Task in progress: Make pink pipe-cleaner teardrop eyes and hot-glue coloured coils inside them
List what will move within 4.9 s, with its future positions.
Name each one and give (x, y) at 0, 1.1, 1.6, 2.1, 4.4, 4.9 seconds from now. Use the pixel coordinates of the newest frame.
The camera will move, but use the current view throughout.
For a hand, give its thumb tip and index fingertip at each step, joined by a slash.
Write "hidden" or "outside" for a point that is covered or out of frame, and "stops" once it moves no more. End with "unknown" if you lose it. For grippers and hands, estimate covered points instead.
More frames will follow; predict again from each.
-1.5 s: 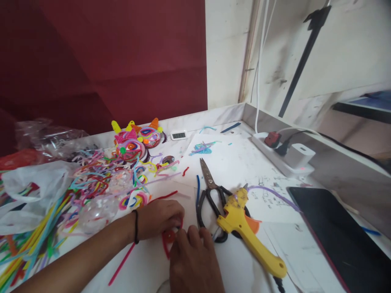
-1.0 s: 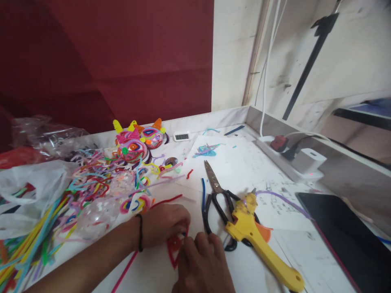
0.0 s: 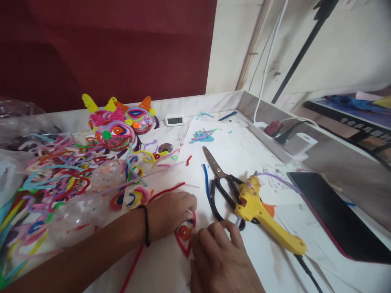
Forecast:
left hand: (190, 214)/(190, 217) (169, 217)/(175, 223) (166, 240)/(183, 235) (165, 245)/(180, 234) unknown
right hand: (193, 251)/(191, 248) (205, 256)/(194, 244) (215, 260)/(202, 244) (202, 230)/(197, 228) (197, 252)/(191, 233) (192, 225)/(186, 217)

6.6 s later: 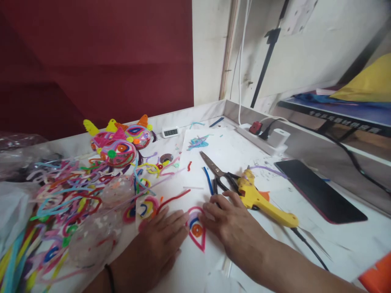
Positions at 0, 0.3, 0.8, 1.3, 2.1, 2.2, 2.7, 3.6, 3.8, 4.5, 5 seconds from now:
left hand: (171, 244)/(193, 231) (175, 242)/(192, 236) (181, 248)/(191, 237) (188, 250)/(188, 234) (182, 241)/(185, 233) (181, 238)/(185, 233) (183, 238)/(187, 232) (185, 246)/(190, 235) (184, 246)/(191, 234) (178, 244)/(187, 228) (167, 238)/(182, 233)
right hand: (204, 225)/(201, 221) (203, 226)/(202, 222) (202, 225)/(202, 224) (198, 220)/(202, 225) (195, 221)/(201, 223) (195, 220)/(200, 221) (193, 219)/(198, 223) (201, 225)/(200, 223) (205, 223)/(200, 220) (222, 202)/(217, 207) (216, 182)/(212, 188)

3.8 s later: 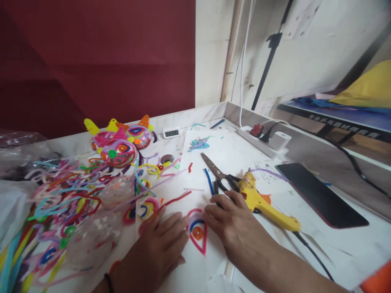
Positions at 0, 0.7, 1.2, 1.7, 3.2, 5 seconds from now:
left hand: (185, 249)/(192, 236) (179, 247)/(189, 230) (168, 241)/(183, 236) (178, 237)/(187, 235) (182, 232)/(195, 229) (190, 235)/(193, 231)
right hand: (207, 226)/(202, 222) (224, 205)/(219, 210) (217, 184)/(214, 190) (237, 221)/(229, 229) (284, 216)/(260, 201) unknown

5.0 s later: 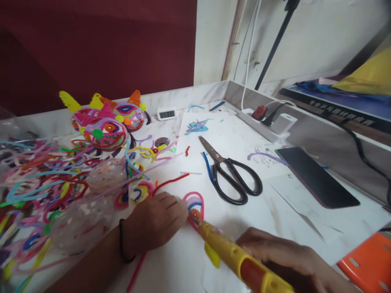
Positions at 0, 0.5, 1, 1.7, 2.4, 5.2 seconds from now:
yellow hot glue gun: hidden hidden (218, 288) (210, 279) (205, 272) hidden

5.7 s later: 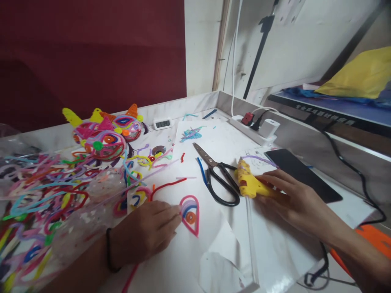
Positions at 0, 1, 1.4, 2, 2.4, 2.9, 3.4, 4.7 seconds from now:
yellow hot glue gun: (255, 186) (239, 188) stops
right hand: (261, 192)/(254, 181) (224, 213)/(203, 206) (202, 216)/(193, 218) (180, 209)/(190, 213) (181, 209)/(192, 214) (181, 209)/(191, 214) (182, 208)/(192, 214) (188, 200)/(191, 210)

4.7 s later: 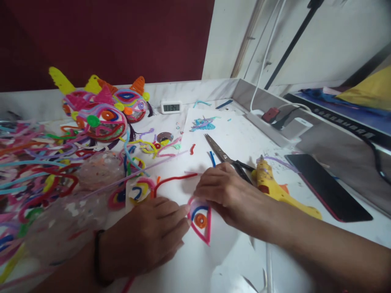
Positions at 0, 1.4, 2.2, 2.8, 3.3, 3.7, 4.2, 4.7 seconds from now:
short red pipe-cleaner piece: (192, 149) (192, 149) (190, 150) (185, 150) (210, 164) (220, 178) (222, 182) (222, 184)
right hand: (201, 201)/(203, 212) (206, 213)/(202, 215) (196, 150)/(195, 154) (187, 146)/(191, 148) (217, 162)/(218, 165) (228, 174)/(230, 179) (229, 177)/(229, 182) (229, 180)/(231, 185)

